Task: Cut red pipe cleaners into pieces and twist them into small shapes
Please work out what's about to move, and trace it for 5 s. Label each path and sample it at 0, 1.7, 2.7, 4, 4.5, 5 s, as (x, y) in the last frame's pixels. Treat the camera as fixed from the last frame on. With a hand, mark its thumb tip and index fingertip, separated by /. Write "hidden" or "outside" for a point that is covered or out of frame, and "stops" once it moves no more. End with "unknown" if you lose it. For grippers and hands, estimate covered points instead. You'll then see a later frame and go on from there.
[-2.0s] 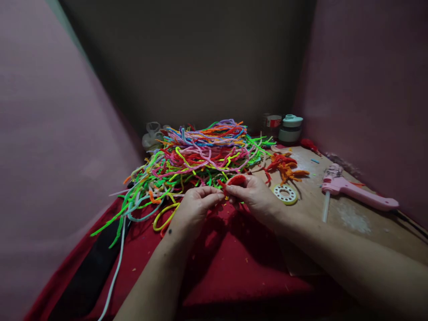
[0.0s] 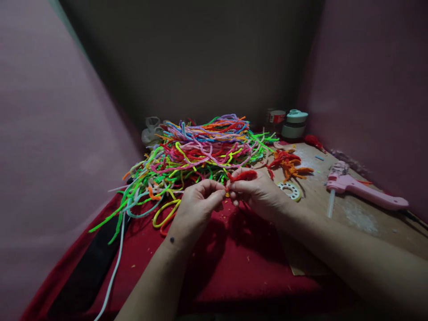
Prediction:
red pipe cleaner petal shape: (241, 177) (239, 174) (234, 181) (234, 185) stops
scissors with red and yellow handles: (168, 213) (172, 222) (198, 235) (204, 243) (203, 240) (208, 245)
left hand: (233, 190)/(232, 192) (172, 239)/(175, 227) (183, 252)/(192, 245) (204, 252)/(204, 253) (201, 249)/(204, 243) (210, 257)/(208, 262)
right hand: (237, 187)/(239, 180) (238, 185)/(240, 178) (239, 199)/(240, 186) (239, 201)/(240, 192) stops

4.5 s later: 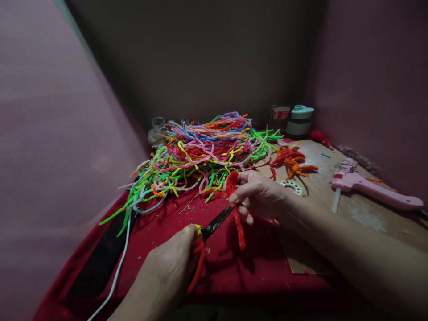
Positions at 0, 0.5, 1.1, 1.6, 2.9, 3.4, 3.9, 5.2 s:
red pipe cleaner petal shape: (231, 185) (231, 183) (231, 183) (231, 183) (238, 174) (242, 168) stops
scissors with red and yellow handles: (203, 235) (207, 240) (208, 236) (210, 241) (168, 211) stops
left hand: (201, 244)/(204, 239) (209, 251)/(208, 256) (210, 251)/(213, 247) (214, 257)/(212, 256) (238, 186)/(236, 195) (234, 183)/(237, 189) (242, 180)/(239, 170) (237, 184)/(242, 182)
right hand: (236, 200)/(238, 192) (237, 199)/(236, 189) (237, 199)/(235, 189) (238, 199)/(237, 188) (237, 186)/(239, 178) (239, 180)/(242, 175) (237, 182)/(239, 182) (239, 175)/(242, 178)

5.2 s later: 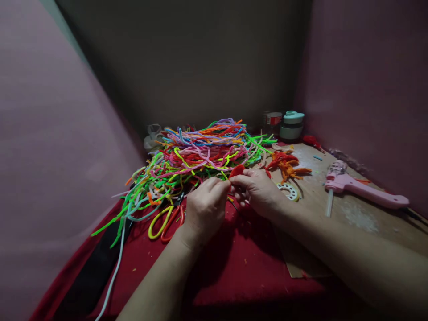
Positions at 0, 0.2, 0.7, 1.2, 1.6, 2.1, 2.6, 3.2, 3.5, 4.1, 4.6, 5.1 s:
red pipe cleaner petal shape: (236, 172) (231, 176) (230, 181) (229, 177) (229, 177) (227, 173) (219, 182) (208, 178) (205, 180) (215, 191) (207, 183) (215, 168)
left hand: (233, 189)/(238, 187) (229, 183)/(230, 188) (230, 191)/(229, 196) (216, 178)/(223, 186) (230, 191)/(237, 205) (234, 187)/(239, 201) (225, 181)/(227, 185) (225, 180)/(223, 192) (221, 179)/(221, 185) (220, 182)/(216, 196) (210, 172)/(209, 179) (225, 176)/(223, 184)
right hand: (235, 180)/(238, 182) (233, 184)/(233, 186) (236, 187)/(236, 193) (231, 186)/(233, 189) (231, 187)/(233, 188) (228, 181)/(233, 188) (220, 193)/(229, 200) (223, 188)/(231, 195) (223, 188)/(226, 193) (223, 199)/(230, 203) (223, 198)/(226, 206) (221, 202)/(224, 209)

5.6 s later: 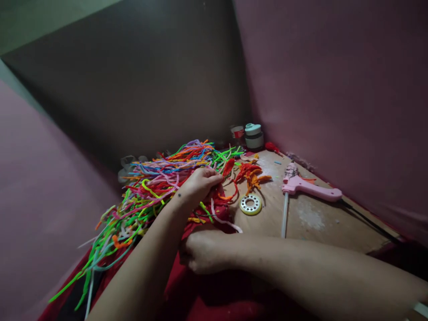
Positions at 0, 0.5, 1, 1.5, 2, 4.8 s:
red pipe cleaner petal shape: (227, 169) (247, 161) (248, 169) (249, 168) hidden hidden
long red pipe cleaner: hidden hidden hidden hidden (242, 159) (160, 129)
left hand: (232, 175)/(229, 186) (246, 164)/(246, 169) (245, 175)/(246, 179) (249, 177)/(247, 178) (245, 169)/(240, 173) (167, 144)/(167, 143)
right hand: (192, 262)/(195, 264) (198, 256)/(195, 251) (198, 276)/(194, 272) (199, 273)/(195, 267) (195, 273)/(190, 262) (193, 273)/(199, 268)

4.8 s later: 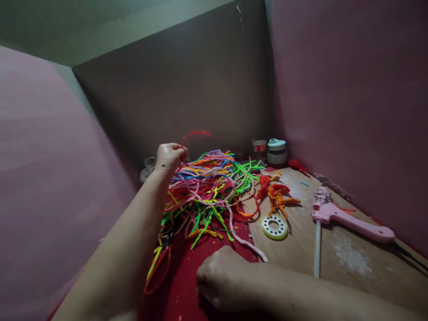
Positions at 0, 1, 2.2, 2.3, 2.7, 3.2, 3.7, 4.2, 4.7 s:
long red pipe cleaner: (189, 136) (202, 208) (208, 218) (207, 218) (206, 218) (209, 216) (211, 217) (205, 221) (206, 219)
left hand: (194, 151)/(193, 150) (211, 201)/(212, 208) (210, 210)/(212, 222) (210, 210)/(211, 223) (209, 210)/(211, 221) (209, 218)/(208, 214) (215, 224)/(218, 223) (203, 217)/(205, 221) (211, 214)/(216, 220)
right hand: (209, 294)/(213, 288) (215, 210)/(212, 206) (216, 214)/(217, 218) (215, 215)/(216, 216) (217, 209)/(217, 216) (219, 208)/(221, 214) (215, 215)/(217, 222) stops

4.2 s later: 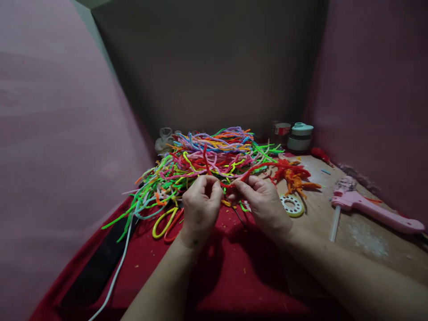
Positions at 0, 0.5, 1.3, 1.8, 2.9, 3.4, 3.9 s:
scissors with red and yellow handles: (171, 219) (171, 219) (173, 225) (204, 227) (210, 223) stops
long red pipe cleaner: (227, 185) (229, 183) (228, 188) (231, 188) (235, 186) stops
left hand: (225, 182)/(226, 186) (235, 179)/(237, 186) (169, 233)/(171, 223) (201, 236)/(208, 211) (203, 230)/(211, 209) stops

